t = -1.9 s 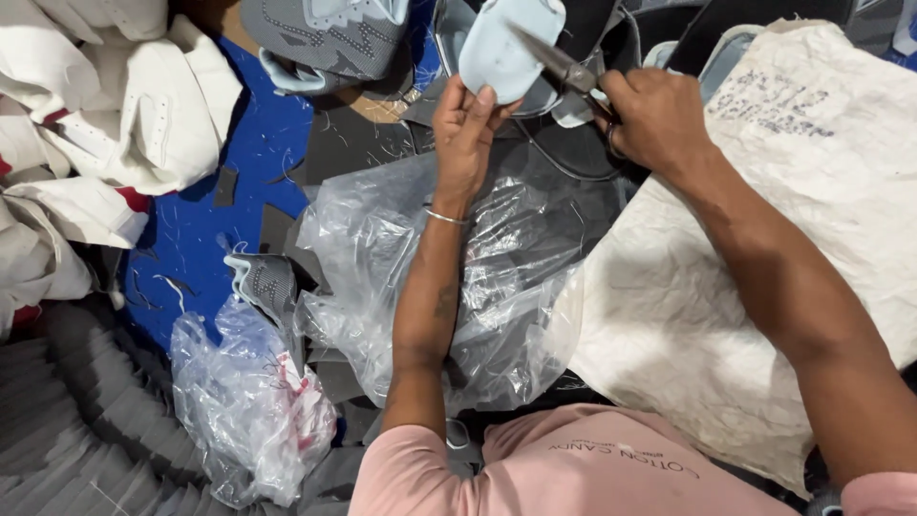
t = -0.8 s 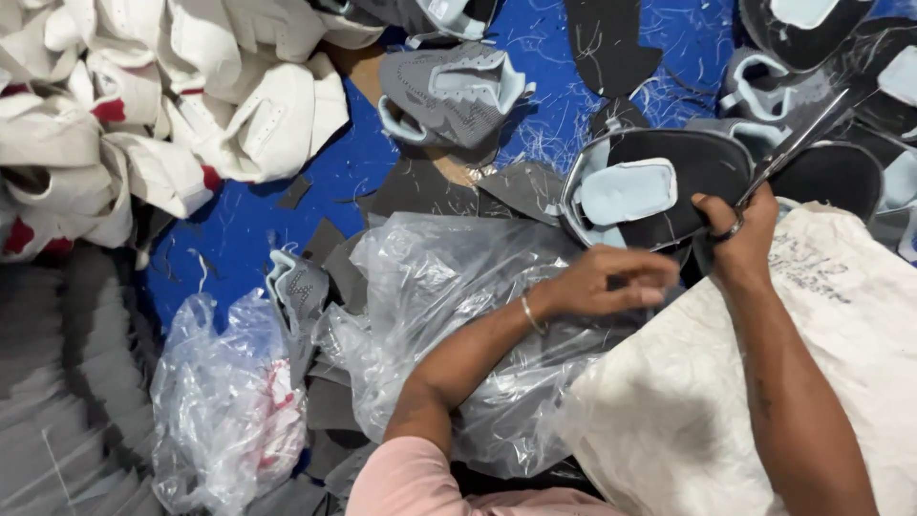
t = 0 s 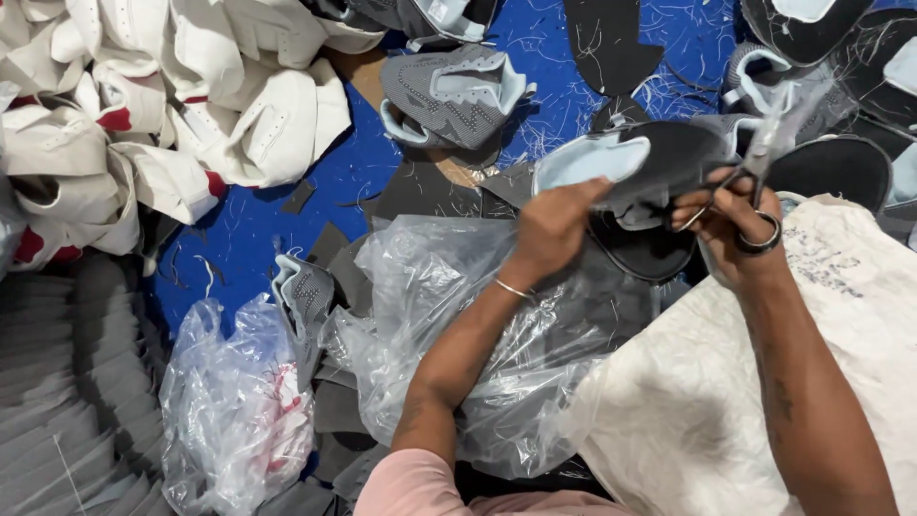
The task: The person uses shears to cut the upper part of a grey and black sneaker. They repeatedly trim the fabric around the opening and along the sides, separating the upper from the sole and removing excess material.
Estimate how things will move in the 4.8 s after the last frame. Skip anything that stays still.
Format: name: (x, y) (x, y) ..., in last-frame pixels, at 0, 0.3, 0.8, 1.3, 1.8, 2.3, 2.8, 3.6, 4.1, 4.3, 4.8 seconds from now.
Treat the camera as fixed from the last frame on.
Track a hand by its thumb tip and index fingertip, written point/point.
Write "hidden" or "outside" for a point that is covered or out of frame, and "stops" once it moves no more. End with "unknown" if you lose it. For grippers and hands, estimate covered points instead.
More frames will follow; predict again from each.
large metal shears with black handles: (757, 158) (750, 160) (755, 168) (744, 166) (763, 152) (776, 160) (636, 200) (632, 203) (637, 201) (648, 195) (753, 206)
grey and black sneaker upper with light blue tongue: (638, 172) (625, 187) (637, 200) (631, 192) (654, 180) (558, 153) (575, 154) (583, 155) (590, 158) (585, 153) (644, 184)
left hand: (585, 209)/(599, 179) (569, 186)/(575, 169) (561, 172)/(573, 176) (561, 173)/(567, 174) (578, 177)/(568, 144) (518, 160)/(523, 156) (549, 182)/(550, 164) (558, 191)/(559, 173) (562, 195)/(563, 175) (554, 192)/(556, 175) (567, 206)/(567, 199)
right hand: (720, 195)/(706, 183) (717, 189)/(705, 173) (710, 214)/(713, 189) (697, 205)/(703, 185) (725, 197)/(735, 179) (713, 189)/(742, 169) (634, 228)/(654, 203) (620, 236)/(649, 207) (635, 227)/(650, 209) (640, 224)/(656, 214) (721, 188)/(716, 168)

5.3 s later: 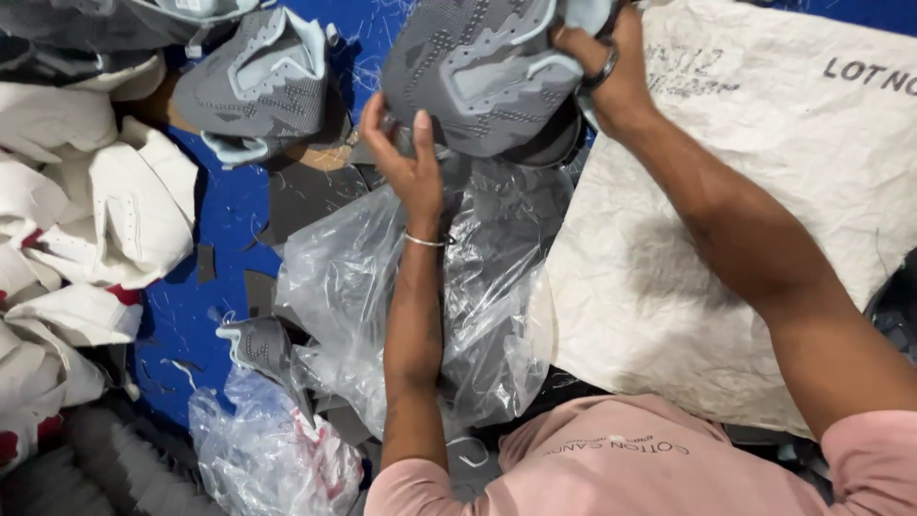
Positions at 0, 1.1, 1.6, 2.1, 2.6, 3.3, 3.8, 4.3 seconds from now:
large metal shears with black handles: (605, 43) (517, 10) (523, 45) (541, 58) (515, 83) (495, 99) (489, 110) (492, 110)
grey and black sneaker upper with light blue tongue: (487, 75) (463, 81) (457, 112) (422, 110) (421, 114) (447, 165) (448, 155) (450, 137)
left hand: (423, 118)/(381, 96) (475, 132)/(465, 116) (389, 128)/(367, 113) (352, 122)/(361, 125) (354, 121)/(357, 108) (380, 124)/(397, 108) (368, 123)/(388, 105) (363, 120)/(380, 113)
right hand: (558, 37)/(561, 18) (517, 68)/(524, 21) (501, 115)/(501, 57) (517, 70)/(525, 35) (547, 98)/(521, 80) (536, 95)/(509, 76) (535, 89)/(514, 85) (542, 109)/(499, 85)

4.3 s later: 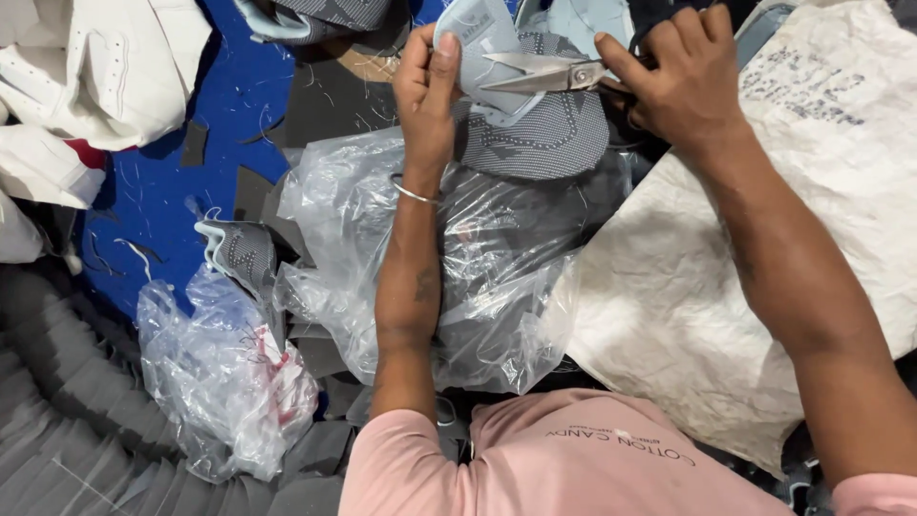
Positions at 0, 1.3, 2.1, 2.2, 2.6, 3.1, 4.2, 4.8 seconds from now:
large metal shears with black handles: (580, 75) (599, 49) (598, 54) (598, 55) (593, 60) (595, 78) (599, 62) (589, 70)
grey and black sneaker upper with light blue tongue: (533, 93) (520, 103) (518, 103) (516, 105) (519, 111) (514, 118) (512, 116) (510, 126)
right hand: (632, 90)/(601, 48) (640, 63)/(644, 22) (639, 72)/(640, 24) (637, 69)/(643, 22) (629, 75)/(629, 31) (633, 67)/(622, 29) (635, 62)/(636, 25) (628, 85)/(622, 39)

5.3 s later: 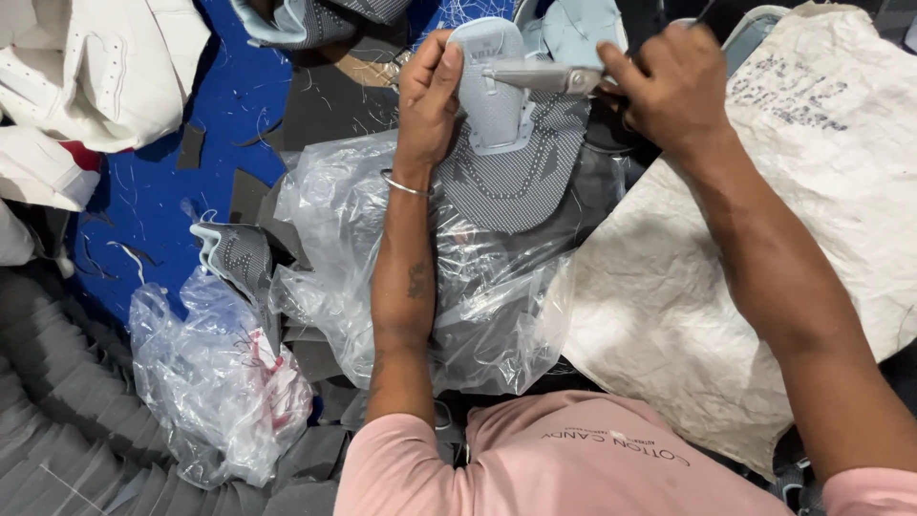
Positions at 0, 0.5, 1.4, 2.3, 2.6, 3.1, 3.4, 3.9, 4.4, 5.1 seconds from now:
large metal shears with black handles: (579, 80) (578, 87) (575, 87) (567, 94) (574, 95) (634, 58) (656, 23) (620, 2) outside (655, 10)
grey and black sneaker upper with light blue tongue: (516, 119) (508, 116) (506, 115) (506, 117) (507, 124) (514, 108) (557, 87) (538, 84) (592, 100) (575, 98)
left hand: (454, 50)/(475, 51) (440, 44)/(464, 48) (435, 41)/(458, 46) (447, 44)/(467, 49) (454, 48)/(473, 52) (443, 43)/(463, 49) (481, 63)/(455, 13) (396, 22)/outside (512, 104)/(527, 88) (506, 89)/(494, 84)
right hand: (629, 91)/(614, 50) (614, 109)/(612, 67) (602, 91)/(610, 58) (626, 77)/(617, 71) (612, 93)/(614, 78) (629, 78)/(633, 65) (617, 73)/(615, 35) (579, 108)/(580, 49) (645, 104)/(632, 31) (627, 114)/(607, 58)

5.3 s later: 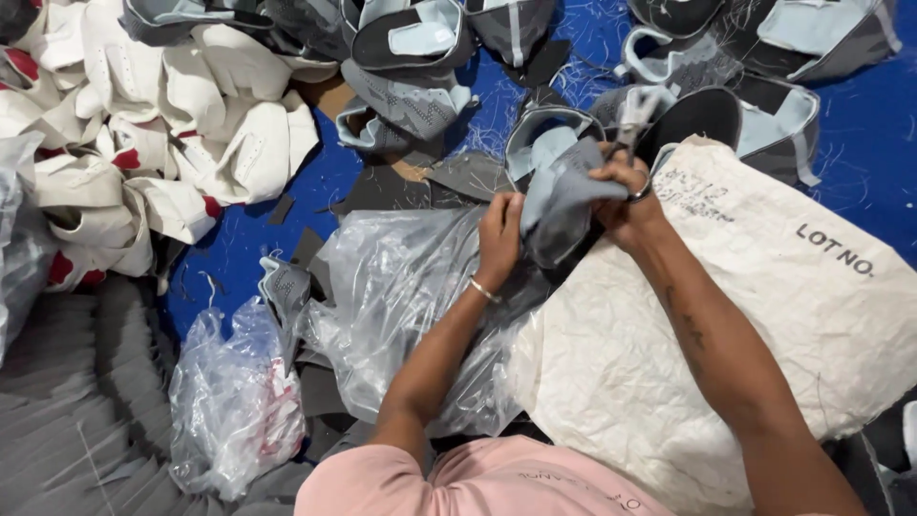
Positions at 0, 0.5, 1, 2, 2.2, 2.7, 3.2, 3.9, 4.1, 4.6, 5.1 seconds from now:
large metal shears with black handles: (628, 136) (663, 118) (596, 138) (605, 156) (617, 160) (577, 156) (600, 169) (581, 182) (583, 161) (575, 167) (614, 168)
grey and black sneaker upper with light blue tongue: (559, 186) (538, 159) (516, 159) (533, 171) (533, 173) (527, 164) (538, 172) (494, 165) (504, 158) (522, 177) (513, 175)
left hand: (523, 205)/(523, 201) (521, 178)/(513, 177) (511, 195)/(514, 177) (505, 206)/(522, 205) (502, 194)/(504, 177) (508, 199)/(512, 175) (506, 193)/(497, 154) (460, 164)/(467, 159) (476, 165)/(478, 153) (497, 171)/(502, 162) (474, 169)/(482, 153)
right hand: (597, 174)/(594, 151) (619, 152)/(619, 140) (564, 176)/(569, 171) (567, 168)/(584, 148) (571, 162)/(602, 145) (558, 188)/(574, 170) (579, 185)/(595, 159) (555, 211)/(566, 199) (553, 187)/(580, 164) (548, 204)/(563, 180) (585, 168)/(606, 156)

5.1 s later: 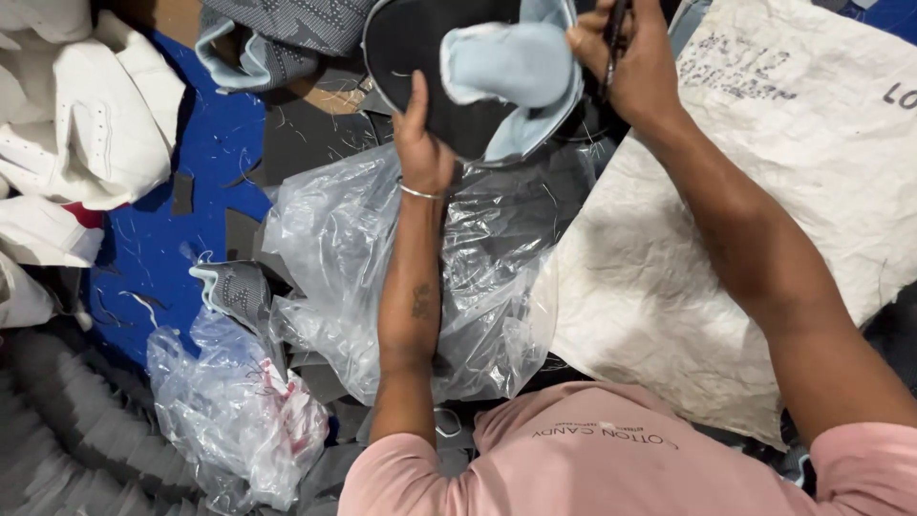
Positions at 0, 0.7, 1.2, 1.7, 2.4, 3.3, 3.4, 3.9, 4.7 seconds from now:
large metal shears with black handles: (616, 29) (657, 27) (637, 22) (566, 26) (603, 22) (512, 88) (511, 98) (521, 98) (541, 96)
grey and black sneaker upper with light blue tongue: (476, 75) (490, 107) (482, 98) (481, 102) (389, 75) (335, 70) (340, 78) (346, 64) (390, 64)
left hand: (421, 82)/(423, 51) (425, 85)/(450, 68) (422, 79)/(440, 58) (408, 75)/(437, 52) (384, 114)/(420, 81) (384, 174)/(386, 140) (392, 173)/(390, 140) (415, 174)/(399, 146) (453, 98)/(432, 75)
right hand: (575, 38)/(602, 11) outside/(624, 2) (611, 13)/(614, 8) (551, 72)/(570, 32) (594, 32)/(600, 3) (511, 135)/(527, 108) (507, 146)/(522, 107) (542, 148)/(525, 155) (522, 126)/(538, 120)

